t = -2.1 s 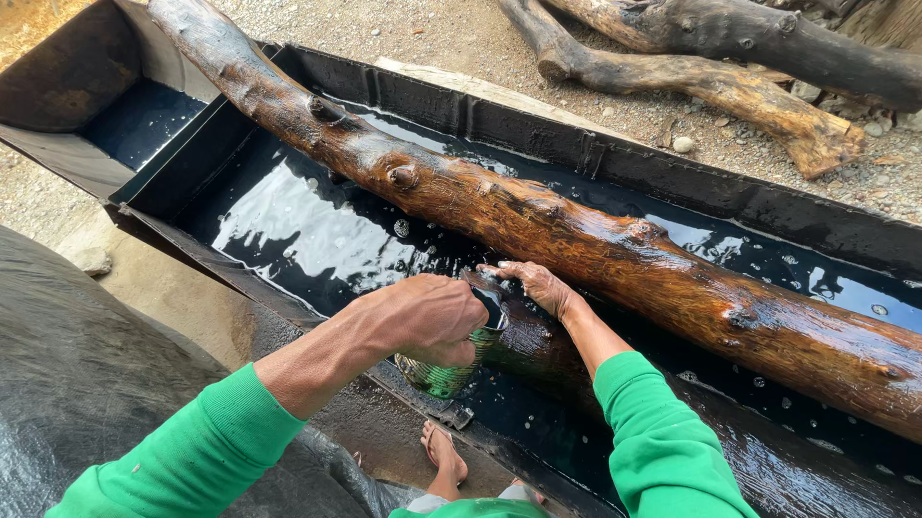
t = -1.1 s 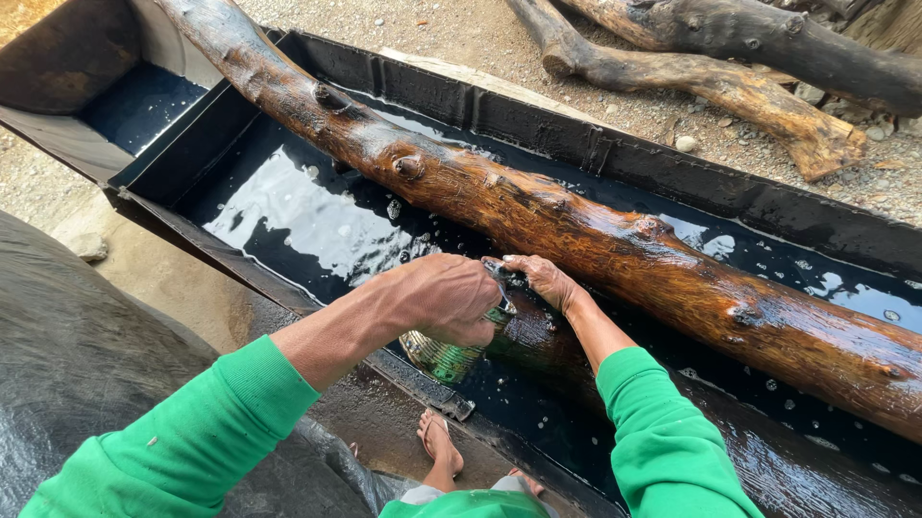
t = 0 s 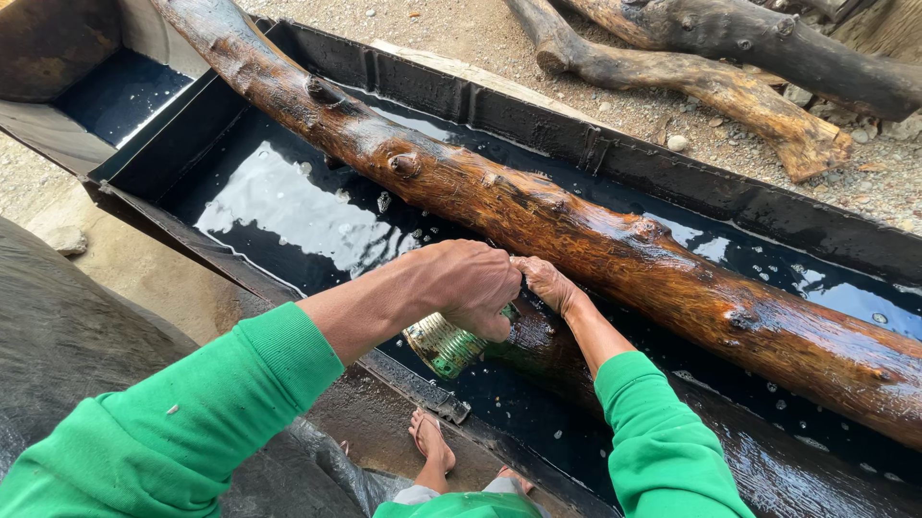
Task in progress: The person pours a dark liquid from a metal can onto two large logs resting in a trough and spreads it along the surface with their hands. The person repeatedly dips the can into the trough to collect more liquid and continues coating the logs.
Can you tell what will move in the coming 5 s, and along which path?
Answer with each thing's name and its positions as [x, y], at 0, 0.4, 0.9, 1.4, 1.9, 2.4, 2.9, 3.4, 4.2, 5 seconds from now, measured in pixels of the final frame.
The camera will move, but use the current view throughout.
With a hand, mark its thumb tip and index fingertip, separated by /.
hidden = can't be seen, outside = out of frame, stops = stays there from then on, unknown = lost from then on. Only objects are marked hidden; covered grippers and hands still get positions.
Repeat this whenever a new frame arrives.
ribbed metal can: [457, 332] [455, 331] [456, 327] [455, 322] [379, 302] [431, 324] [404, 318] [432, 315] [461, 320] [452, 325]
left hand: [487, 321]/[462, 314] [489, 317]/[457, 312] [496, 314]/[467, 308] [500, 306]/[469, 300] [387, 282]/[370, 288] [426, 294]/[426, 307] [413, 311]/[400, 313] [418, 327]/[391, 322] [449, 325]/[428, 317] [457, 315]/[431, 311]

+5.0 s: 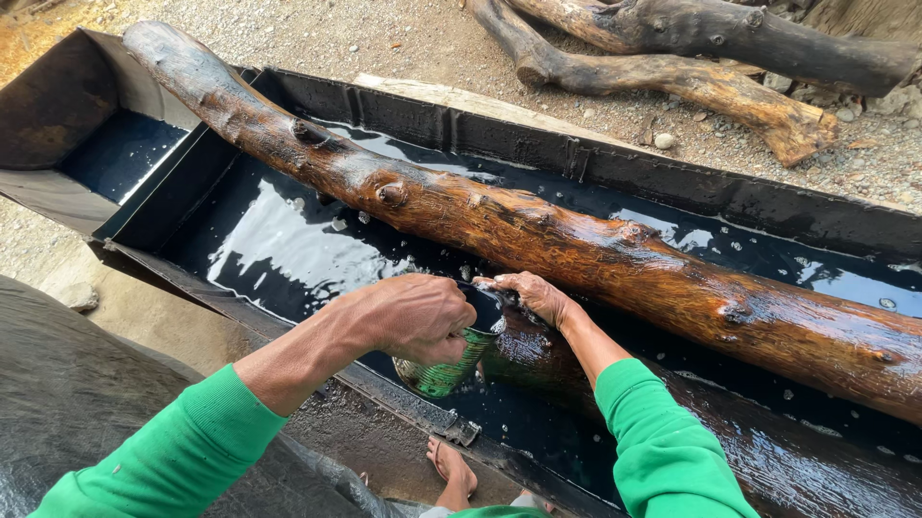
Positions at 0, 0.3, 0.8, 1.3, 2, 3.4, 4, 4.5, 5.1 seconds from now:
left hand: [452, 339]/[426, 337] [463, 334]/[435, 332] [468, 332]/[444, 327] [470, 331]/[446, 326] [473, 330]/[451, 326] [486, 322]/[461, 316] [481, 322]/[457, 319] [493, 326]/[469, 320] [504, 332]/[478, 322]
right hand: [491, 294]/[466, 281] [493, 287]/[467, 278] [495, 287]/[471, 279] [498, 286]/[473, 279] [501, 294]/[473, 282] [499, 290]/[476, 292] [493, 291]/[478, 305] [497, 293]/[479, 285] [489, 306]/[476, 272]

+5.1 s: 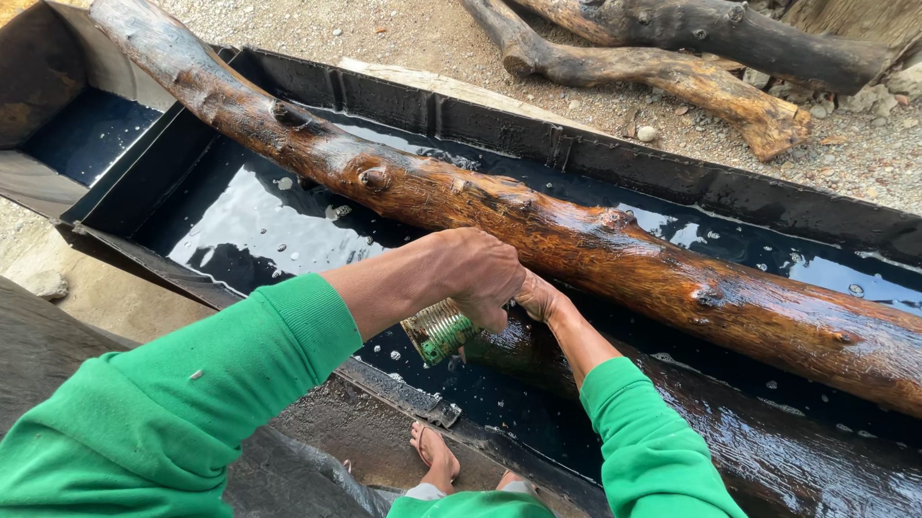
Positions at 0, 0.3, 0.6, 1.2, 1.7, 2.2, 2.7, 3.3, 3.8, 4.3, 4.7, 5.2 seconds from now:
ribbed metal can: [447, 324] [441, 324] [421, 330] [390, 320] [407, 325] [364, 311] [391, 329] [408, 345] [404, 345] [399, 345] [397, 340] [390, 337]
left hand: [485, 314]/[460, 304] [483, 313]/[459, 304] [458, 305]/[432, 300] [379, 303]/[365, 312] [402, 307]/[402, 313] [361, 330]/[348, 322] [380, 352]/[372, 335] [407, 347]/[401, 336] [405, 343]/[400, 330] [400, 342]/[397, 331] [401, 336]/[397, 324] [393, 333]/[392, 323]
right hand: [471, 290]/[459, 256] [469, 292]/[457, 255] [474, 284]/[454, 270] [562, 276]/[548, 274] [544, 278]/[535, 284] [496, 275]/[485, 280] [479, 261]/[467, 273] [489, 268]/[468, 276] [485, 282]/[468, 275] [485, 284]/[467, 276] [480, 284]/[466, 274] [481, 286]/[463, 270]

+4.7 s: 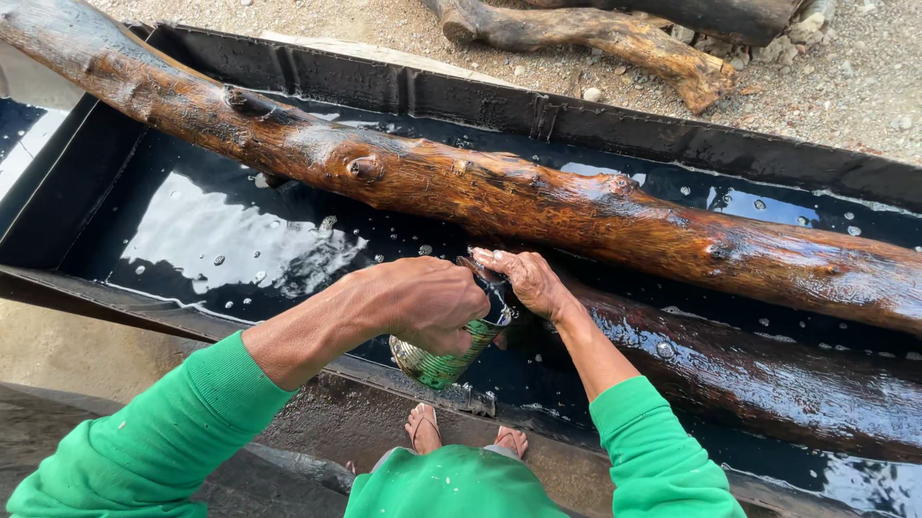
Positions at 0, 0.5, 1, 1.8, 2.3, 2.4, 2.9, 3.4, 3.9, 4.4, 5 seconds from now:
ribbed metal can: [448, 341] [441, 339] [449, 345] [440, 344] [432, 351] [431, 349] [425, 329] [455, 337] [450, 324] [398, 314] [383, 323]
left hand: [453, 336]/[443, 323] [445, 334]/[437, 323] [460, 338]/[451, 323] [468, 330]/[456, 319] [459, 335]/[443, 328] [460, 333]/[448, 323] [464, 312]/[441, 302] [499, 323]/[474, 312] [471, 289]/[445, 284] [375, 319]/[366, 332] [383, 339]/[369, 337]
right hand: [499, 267]/[479, 259] [498, 269]/[475, 255] [492, 273]/[476, 256] [493, 268]/[475, 254] [493, 267]/[476, 254] [493, 268]/[475, 255] [493, 257]/[488, 267] [488, 292]/[486, 277] [492, 262]/[478, 255] [579, 229]/[559, 216] [556, 277]/[563, 267]

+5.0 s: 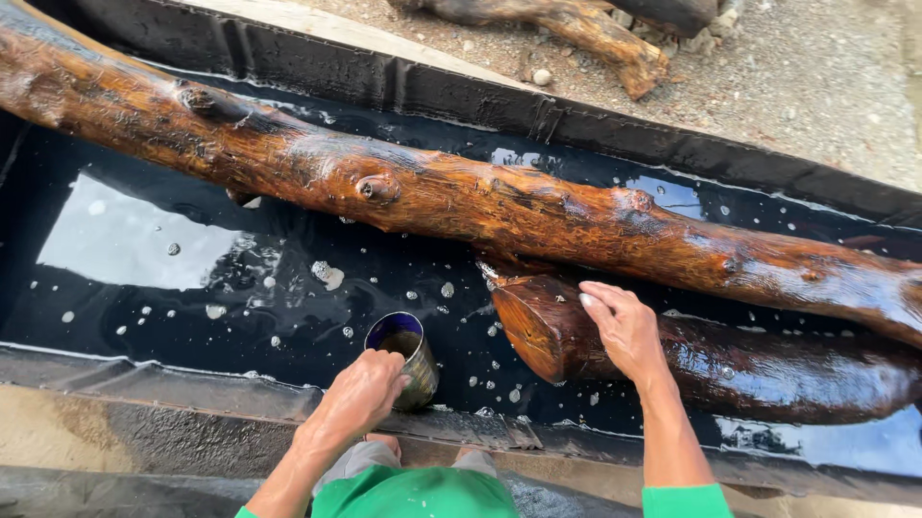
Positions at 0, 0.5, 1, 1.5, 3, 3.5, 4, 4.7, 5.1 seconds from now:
ribbed metal can: [403, 360] [395, 356] [396, 350] [408, 344] [403, 341] [426, 359] [458, 342] [464, 343] [469, 345]
left hand: [406, 378]/[390, 377] [397, 382]/[381, 385] [396, 379]/[379, 381] [390, 344]/[376, 356] [393, 371]/[384, 360] [426, 364]/[426, 350] [453, 351]/[457, 336] [472, 349]/[473, 331] [480, 347]/[477, 326]
right hand: [588, 299]/[588, 286] [613, 297]/[611, 286] [651, 401]/[664, 388] [540, 412]/[550, 393] [515, 364]/[494, 354] [563, 356]/[549, 322] [540, 366]/[530, 334] [528, 354]/[524, 321] [526, 350]/[525, 317]

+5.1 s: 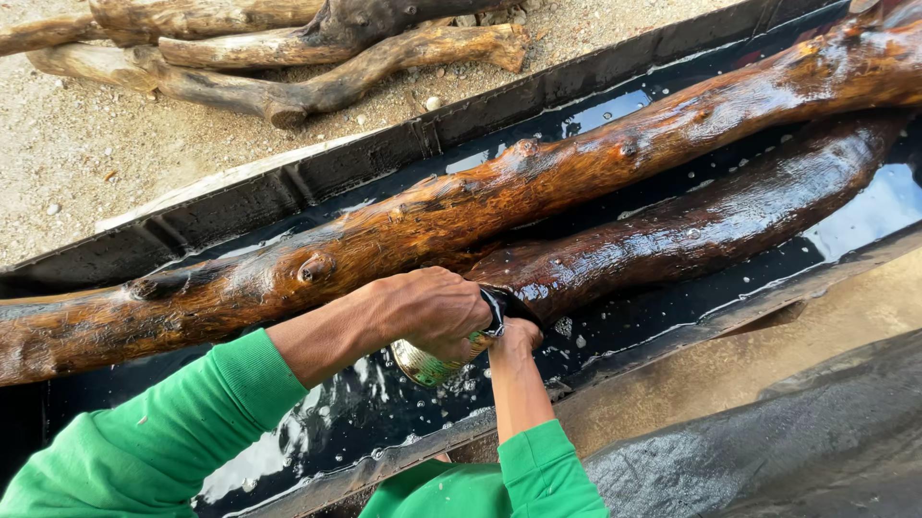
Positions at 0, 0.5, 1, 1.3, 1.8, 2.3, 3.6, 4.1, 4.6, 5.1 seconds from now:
ribbed metal can: [444, 341] [445, 343] [444, 345] [440, 342] [445, 344] [419, 352] [360, 391] [403, 346] [451, 325] [450, 338]
left hand: [453, 337]/[441, 323] [463, 334]/[446, 326] [472, 334]/[452, 326] [473, 330]/[450, 321] [481, 331]/[457, 320] [423, 348]/[397, 349] [361, 389]/[339, 396] [400, 366]/[370, 364] [446, 341]/[429, 331] [452, 341]/[437, 332]
right hand: [529, 322]/[513, 297] [525, 321]/[511, 294] [521, 320]/[509, 290] [517, 318]/[507, 287] [508, 317]/[498, 286] [531, 315]/[514, 290] [529, 305]/[515, 278] unknown

